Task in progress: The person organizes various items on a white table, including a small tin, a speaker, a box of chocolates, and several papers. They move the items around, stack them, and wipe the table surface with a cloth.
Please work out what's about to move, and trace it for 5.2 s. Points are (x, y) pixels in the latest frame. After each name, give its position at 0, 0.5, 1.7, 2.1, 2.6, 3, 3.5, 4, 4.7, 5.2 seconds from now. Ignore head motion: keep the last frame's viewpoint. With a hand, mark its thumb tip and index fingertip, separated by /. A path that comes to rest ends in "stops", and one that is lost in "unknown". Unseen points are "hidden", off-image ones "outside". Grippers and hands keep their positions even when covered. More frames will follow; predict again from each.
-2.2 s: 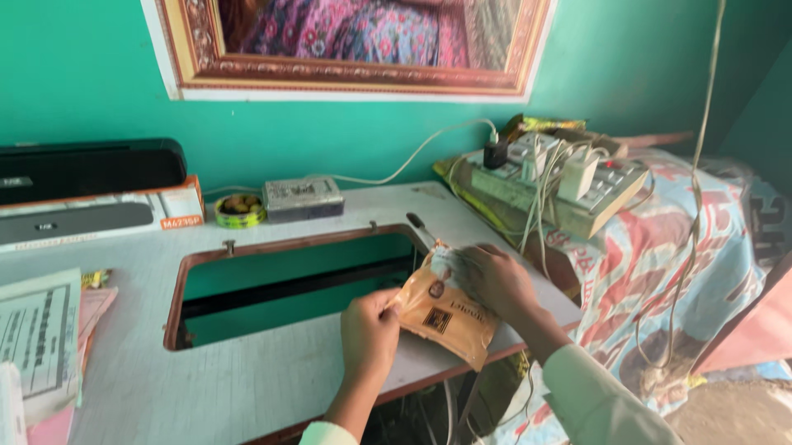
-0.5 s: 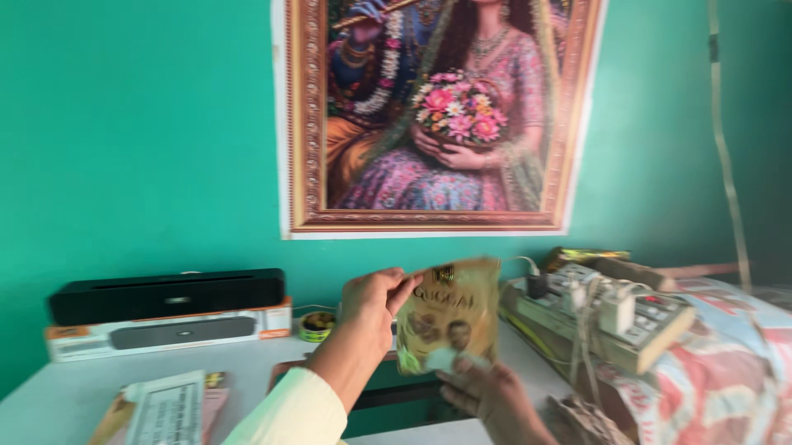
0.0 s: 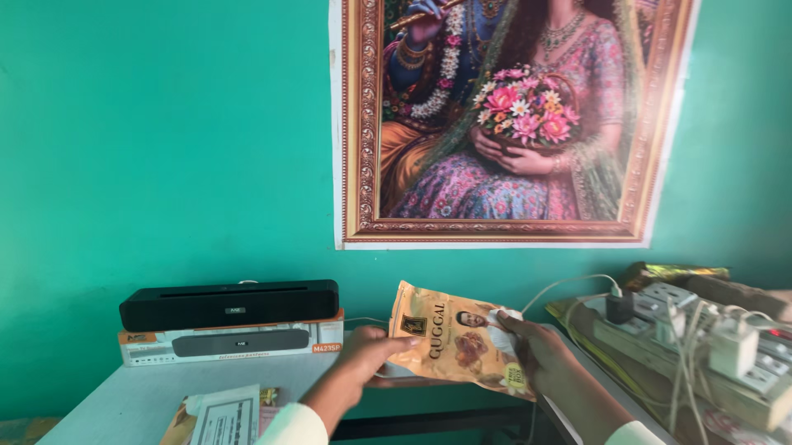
orange Guggal packet: (455, 340) (425, 331) (417, 311) (415, 318) stops
brown dusting cloth: outside outside outside outside outside outside outside (529, 416) (549, 428) (559, 434)
small white and pink carton: outside outside outside outside outside outside (510, 440) (496, 435) (507, 430) (501, 415)
left hand: (416, 341)/(401, 352) (389, 338)/(392, 330) (357, 360)/(350, 326) (224, 420)/(221, 409) outside outside (497, 428)/outside (483, 403)/(499, 433) (486, 409)/(501, 443) (504, 429)/(498, 420)
right hand: (505, 315)/(497, 325) (468, 345)/(472, 330) (446, 337)/(452, 312) (325, 404)/(331, 376) outside outside outside/(658, 435) (523, 430)/(518, 392) (545, 413)/(550, 388) (559, 416)/(564, 393)

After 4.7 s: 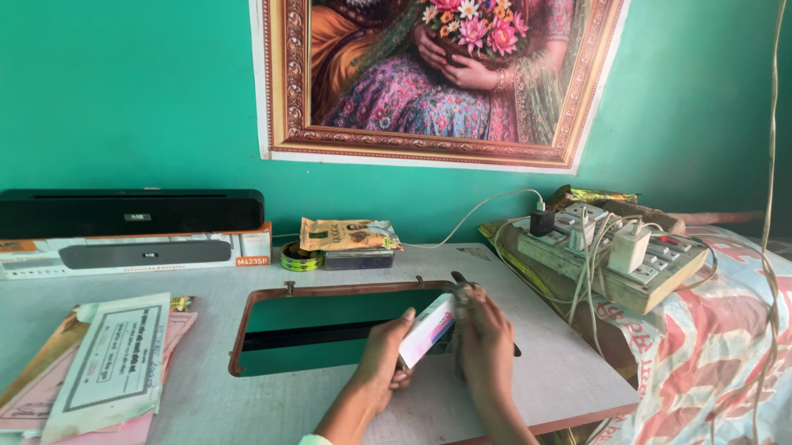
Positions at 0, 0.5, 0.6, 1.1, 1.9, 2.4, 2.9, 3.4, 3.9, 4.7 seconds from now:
brown dusting cloth: (464, 324) (472, 326) (441, 335) (452, 326) (469, 324) (403, 351) (416, 341) (473, 344) (471, 359) (466, 366)
small white and pink carton: (427, 330) (423, 318) (420, 319) (424, 332) (411, 330) (422, 314) (424, 322) (422, 345) (428, 318) (425, 324)
left hand: (408, 311)/(420, 340) (424, 327)/(420, 322) (384, 297)/(427, 307) (400, 309)/(425, 327) (404, 322)/(413, 326) (360, 297)/(421, 287) (378, 298)/(428, 309) (402, 300)/(433, 319) (411, 309)/(419, 293) (408, 312)/(413, 293)
right hand: (463, 314)/(470, 293) (474, 314)/(481, 295) (446, 333)/(448, 298) (449, 324)/(456, 302) (475, 314)/(479, 301) (414, 372)/(409, 340) (426, 359)/(417, 327) (447, 319)/(445, 309) (457, 313)/(445, 339) (452, 323)/(439, 344)

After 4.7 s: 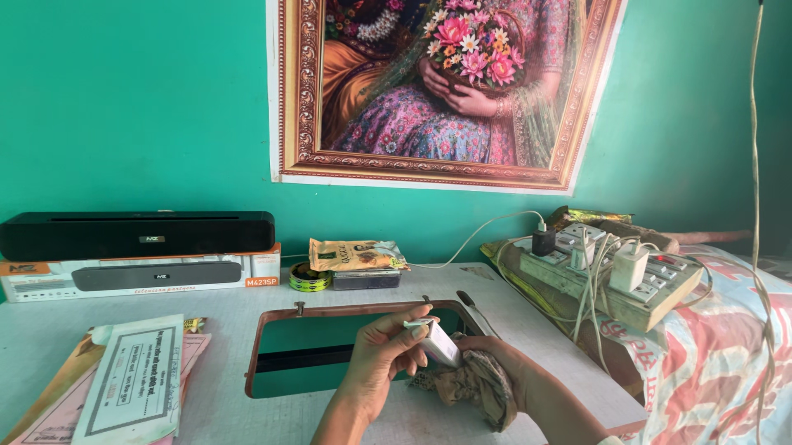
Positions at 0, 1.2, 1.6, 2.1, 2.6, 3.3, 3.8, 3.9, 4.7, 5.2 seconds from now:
brown dusting cloth: (476, 383) (496, 350) (467, 367) (438, 400) (440, 405) (523, 367) (502, 358) stops
small white and pink carton: (436, 342) (437, 359) (432, 369) hidden hidden (408, 362) (347, 304) (342, 291) (367, 285) (363, 284)
left hand: (421, 330)/(426, 312) (452, 378)/(452, 339) (441, 389)/(443, 356) (440, 399)/(455, 380) (440, 396)/(452, 379) (393, 353)/(399, 350) (308, 284)/(316, 300) (297, 289)/(298, 301) (349, 302)/(337, 281) (346, 306)/(333, 284)
right hand: (462, 341)/(449, 362) (480, 334)/(485, 324) (454, 368)/(474, 332) (439, 389)/(442, 372) (436, 395)/(437, 363) (486, 374)/(494, 345) (367, 320)/(363, 294) (364, 307)/(360, 281) (387, 293)/(409, 277) (378, 291)/(399, 276)

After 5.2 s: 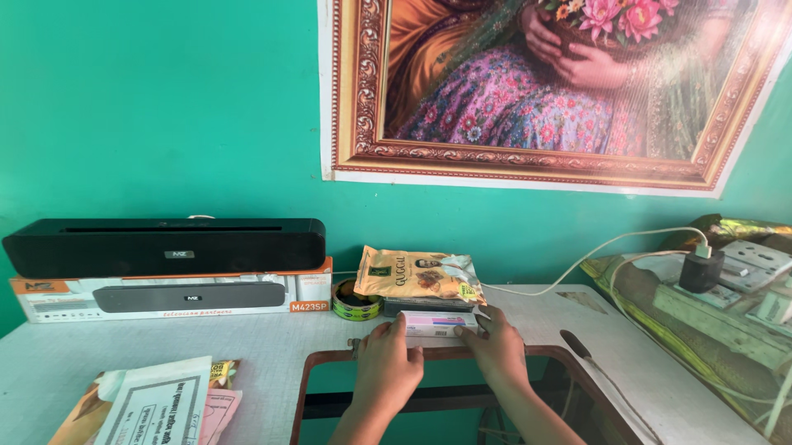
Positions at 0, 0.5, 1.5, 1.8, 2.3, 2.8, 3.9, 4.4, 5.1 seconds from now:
white printed booklet: (158, 405) (158, 405) (158, 405) (158, 405) (158, 405) (158, 405) (245, 383) (331, 395) (499, 384)
left hand: (416, 351)/(398, 317) (413, 347)/(382, 299) (402, 366)/(391, 301) (406, 360)/(384, 299) (398, 359)/(382, 302) (372, 379)/(373, 332) outside outside outside/(511, 428)
right hand: (457, 330)/(485, 308) (462, 333)/(482, 308) (461, 330)/(480, 307) (463, 337)/(484, 300) (475, 344)/(488, 308) (492, 338)/(505, 312) outside/(225, 441) outside outside

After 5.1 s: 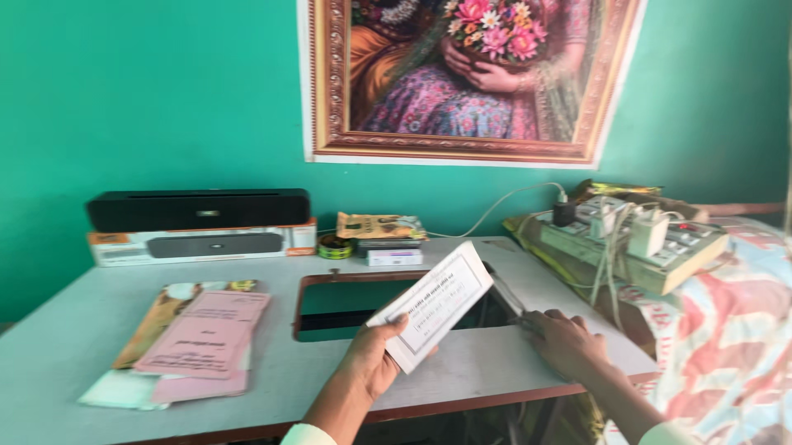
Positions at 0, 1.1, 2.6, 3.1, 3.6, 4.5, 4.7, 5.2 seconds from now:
brown dusting cloth: (544, 331) (555, 335) (503, 331) (545, 320) (558, 327) stops
white printed booklet: (431, 305) (477, 308) (477, 341) (448, 328) (412, 274) (380, 220) (377, 224) (371, 221)
left hand: (406, 313)/(418, 299) (436, 320)/(449, 317) (447, 320)/(473, 310) (406, 306)/(431, 298) (352, 241)/(377, 253) (330, 228)/(335, 216) (325, 232)/(333, 227) (289, 254)/(299, 250)
right hand: (525, 335)/(529, 318) (577, 281)/(538, 293) (490, 334)/(497, 316) (540, 337)/(553, 314) (429, 276)/(421, 252) (417, 223)/(421, 215) (413, 229)/(433, 214) (363, 237)/(373, 207)

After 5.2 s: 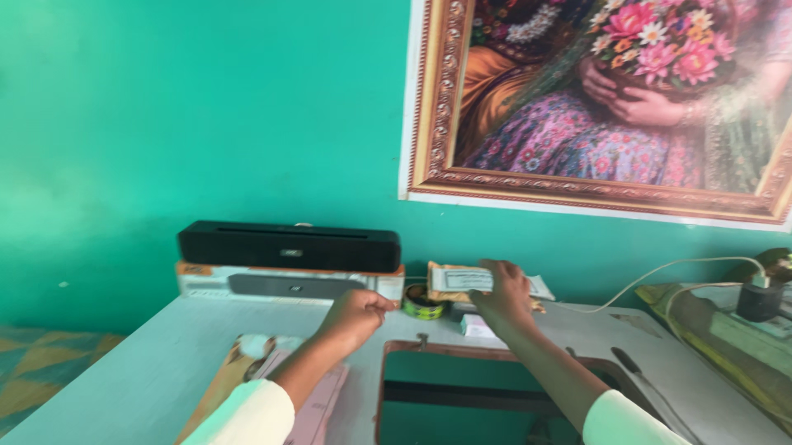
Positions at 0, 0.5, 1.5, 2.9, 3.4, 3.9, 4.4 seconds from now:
white printed booklet: (483, 281) (503, 285) stops
pink printed booklet: (309, 398) (296, 406) (363, 364) (470, 326) (500, 306) (467, 372) (473, 402)
left hand: (383, 313)/(394, 308) (233, 373)/(234, 347) (285, 352)/(311, 339) (436, 343)/(365, 318) (418, 317)/(346, 303) (443, 371)/(438, 355) (434, 378)/(446, 361)
right hand: (471, 298)/(485, 261) (315, 406)/(351, 361) (350, 316)/(338, 302) (471, 348)/(457, 330) (490, 334)/(470, 320) (520, 319)/(502, 320) (491, 347)/(507, 383)

